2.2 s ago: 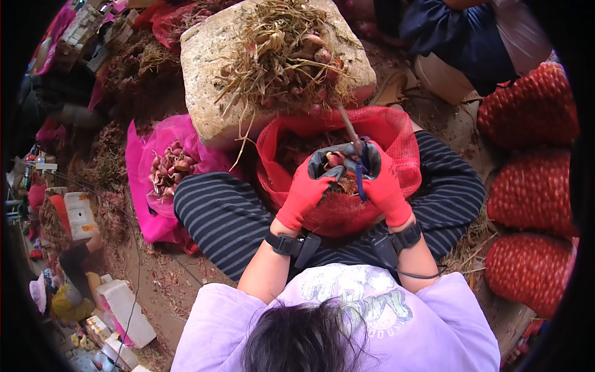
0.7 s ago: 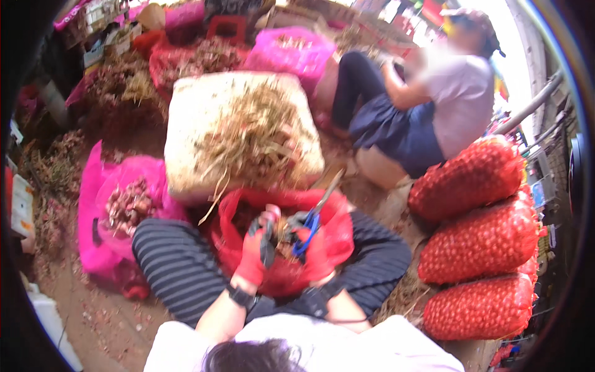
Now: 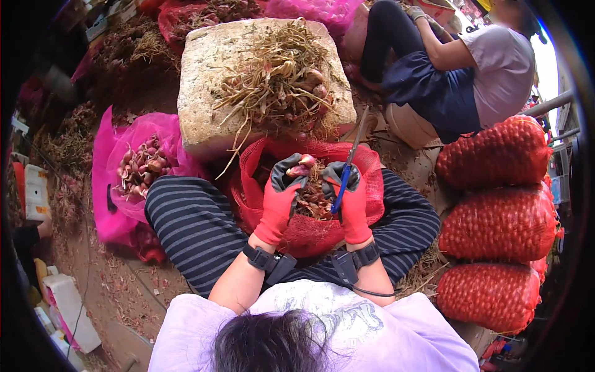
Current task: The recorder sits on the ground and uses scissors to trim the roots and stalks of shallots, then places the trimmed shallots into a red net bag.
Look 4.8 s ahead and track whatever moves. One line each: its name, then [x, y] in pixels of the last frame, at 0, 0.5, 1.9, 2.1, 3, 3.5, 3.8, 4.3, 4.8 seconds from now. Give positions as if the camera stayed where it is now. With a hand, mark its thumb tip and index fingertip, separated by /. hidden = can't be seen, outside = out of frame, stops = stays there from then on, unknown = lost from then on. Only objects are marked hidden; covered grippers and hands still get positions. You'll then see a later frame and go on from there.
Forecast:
blue-handled scissors: [349, 166] [343, 167] [342, 162] [320, 169] [350, 198] [348, 206] [348, 210] [343, 212] [346, 215]
purple shallot cluster: [302, 167] [299, 164] [302, 179] [302, 183] [298, 169] [302, 174] [306, 178] [305, 182] [307, 183]
left hand: [303, 183]/[297, 158] [300, 177]/[297, 164] [289, 169]/[304, 177] [294, 173]/[303, 186] [292, 166]/[296, 156] [299, 171]/[304, 162] [303, 174]/[308, 164] [300, 175]/[304, 174] [304, 177]/[310, 173]
right hand: [326, 178]/[332, 167] [323, 177]/[333, 164] [331, 176]/[326, 164] [316, 188]/[319, 176] [346, 213]/[357, 204] [348, 223]/[357, 212] [346, 225]/[358, 217] [340, 226]/[351, 222] [342, 229]/[354, 226]

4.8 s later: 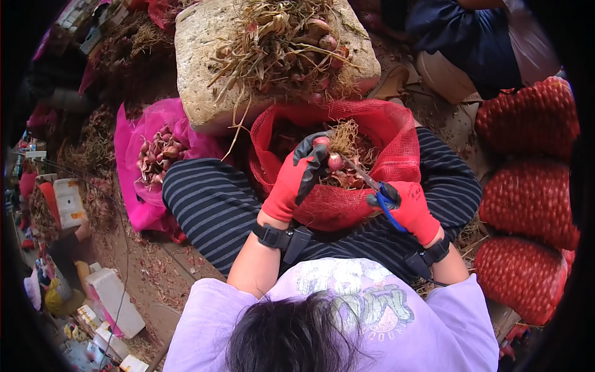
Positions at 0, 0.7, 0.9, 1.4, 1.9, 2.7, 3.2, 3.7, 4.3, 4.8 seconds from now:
blue-handled scissors: [376, 186] [375, 185] [375, 186] [374, 187] [356, 133] [366, 137] [369, 144] [360, 191] stops
purple shallot cluster: [328, 152] [331, 153] [331, 153] [318, 148] [320, 154] [320, 151] [315, 148] [313, 142] [317, 143] [318, 147]
left hand: [323, 146]/[331, 139] [326, 148]/[332, 142] [327, 150]/[333, 144] [317, 158]/[316, 135] [321, 163]/[317, 140] [320, 156]/[321, 139] [308, 152]/[310, 137] [297, 150]/[299, 128] [312, 151]/[305, 130] [312, 153]/[311, 135]
right hand: [371, 202]/[385, 198] [371, 203]/[387, 193] [370, 204]/[386, 192] [371, 203]/[373, 201] [335, 154]/[338, 149] [349, 153]/[355, 143] [355, 162]/[361, 151] [353, 212]/[368, 203] [349, 209]/[365, 205] [352, 210]/[358, 210]

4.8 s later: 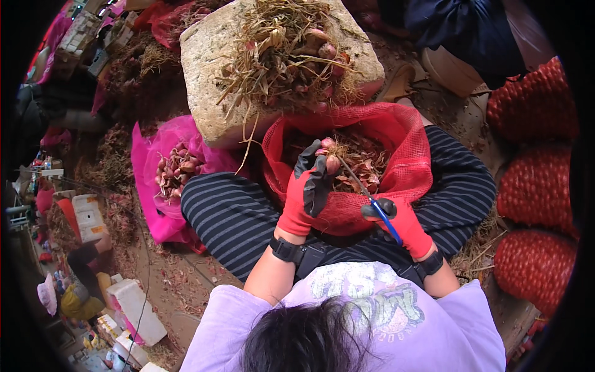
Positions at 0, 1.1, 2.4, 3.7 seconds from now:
blue-handled scissors: [371, 198] [379, 182] [363, 147] [394, 177]
purple shallot cluster: [328, 154] [336, 163] [341, 162] [333, 168]
left hand: [323, 161]/[320, 143] [333, 169]/[331, 149] [342, 175]/[339, 159] [327, 164]/[336, 152]
right hand: [365, 215]/[372, 213] [370, 203]/[375, 194] [352, 164]/[357, 151] [403, 188]/[411, 170]

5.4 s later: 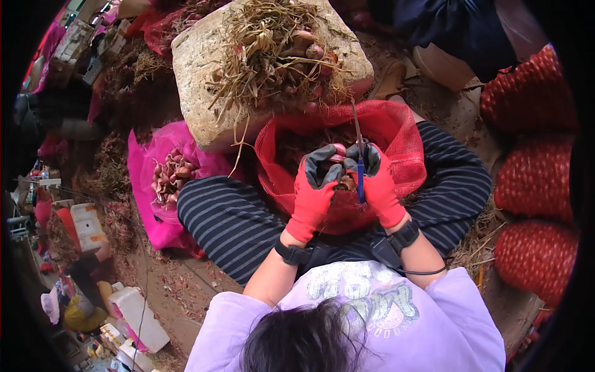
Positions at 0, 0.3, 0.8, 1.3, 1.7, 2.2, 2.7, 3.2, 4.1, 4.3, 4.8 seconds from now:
blue-handled scissors: [360, 153] [377, 143] [371, 147] [365, 184] [367, 186] [366, 154] [361, 156] [375, 141] [273, 93] [262, 67] [365, 119]
purple shallot cluster: [338, 156] [336, 155] [343, 157] [315, 146] [320, 147] [339, 166] [246, 149] hidden hidden hidden hidden
pair of tan-skinned shallots: hidden hidden hidden hidden hidden hidden hidden hidden [268, 127] [263, 126] [277, 136]
left hand: [339, 167]/[332, 149] [336, 164]/[331, 148] [342, 166]/[337, 150] [316, 153]/[311, 139] [319, 156]/[314, 141] [335, 164]/[339, 155] [242, 165]/[239, 144] [287, 129]/[299, 121] [272, 131]/[261, 121] [264, 129]/[257, 123] [278, 138]/[273, 130]
right hand: [350, 165]/[352, 147] [359, 161]/[363, 146] [360, 163]/[368, 147] [361, 201]/[371, 193] [364, 204]/[374, 196] [364, 174]/[369, 150] [359, 175]/[365, 160] [372, 155]/[374, 145] [279, 98]/[289, 76] [262, 77]/[285, 55] [364, 127]/[366, 129]

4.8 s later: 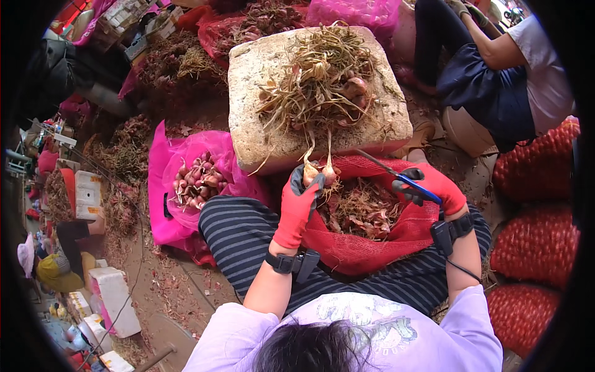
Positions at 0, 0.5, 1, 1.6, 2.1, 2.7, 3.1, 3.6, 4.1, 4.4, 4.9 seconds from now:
blue-handled scissors: [399, 177] [381, 167] [356, 170] [398, 198] [393, 197] [388, 202] [400, 200] [387, 196] [393, 196] [409, 193] [386, 200]
pair of tan-skinned shallots: [319, 175] [319, 176] [326, 182] [361, 204] [366, 215] [366, 219] [352, 213] [360, 214] [366, 207] [364, 214] [363, 215]
left hand: [320, 177]/[316, 168] [321, 177]/[318, 168] [327, 181]/[322, 169] [362, 213]/[362, 195] [362, 225]/[364, 204] [365, 225]/[369, 209] [359, 216]/[361, 207] [362, 220]/[366, 201] [363, 219]/[366, 193] [364, 217]/[365, 197] [365, 224]/[364, 203]
right hand: [398, 185]/[397, 186] [378, 178]/[380, 183] [354, 183]/[356, 178] [380, 211]/[381, 199] [378, 210]/[381, 197] [377, 214]/[378, 202] [382, 212]/[384, 203] [372, 209]/[374, 197] [375, 207]/[378, 198] [387, 202]/[393, 189] [377, 210]/[379, 197]

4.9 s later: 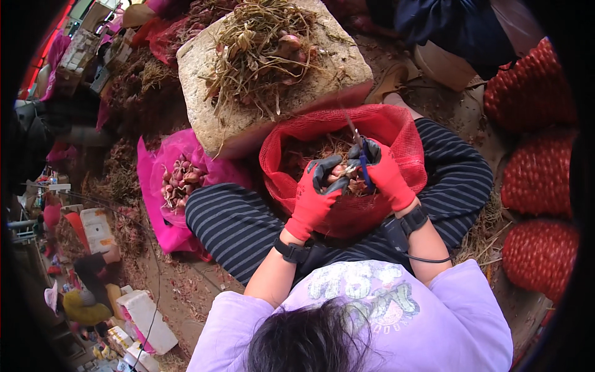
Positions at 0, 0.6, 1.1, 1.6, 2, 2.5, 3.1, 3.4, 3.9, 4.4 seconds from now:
blue-handled scissors: [361, 151] [372, 144] [358, 144] [356, 176] [354, 180] [357, 179] [352, 159] [349, 153] [379, 143] [372, 140]
pair of tan-skinned shallots: [338, 173] [334, 169] [329, 162] [305, 158] [301, 157] [309, 159] [327, 168] [329, 173] [339, 167] [321, 166]
left hand: [343, 181]/[336, 159] [332, 175]/[336, 163] [320, 163]/[325, 148] [297, 160]/[294, 147] [284, 161]/[284, 145] [298, 163]/[300, 150] [318, 164]/[322, 156] [318, 170]/[323, 162] [335, 172]/[328, 147] [307, 156]/[319, 144]
right hand: [352, 164]/[352, 150] [352, 164]/[352, 150] [347, 162]/[353, 142] [350, 192]/[368, 165] [353, 195]/[364, 176] [354, 194]/[365, 177] [341, 179]/[351, 160] [340, 165]/[347, 147] [354, 159]/[359, 146] [362, 147]/[352, 148]

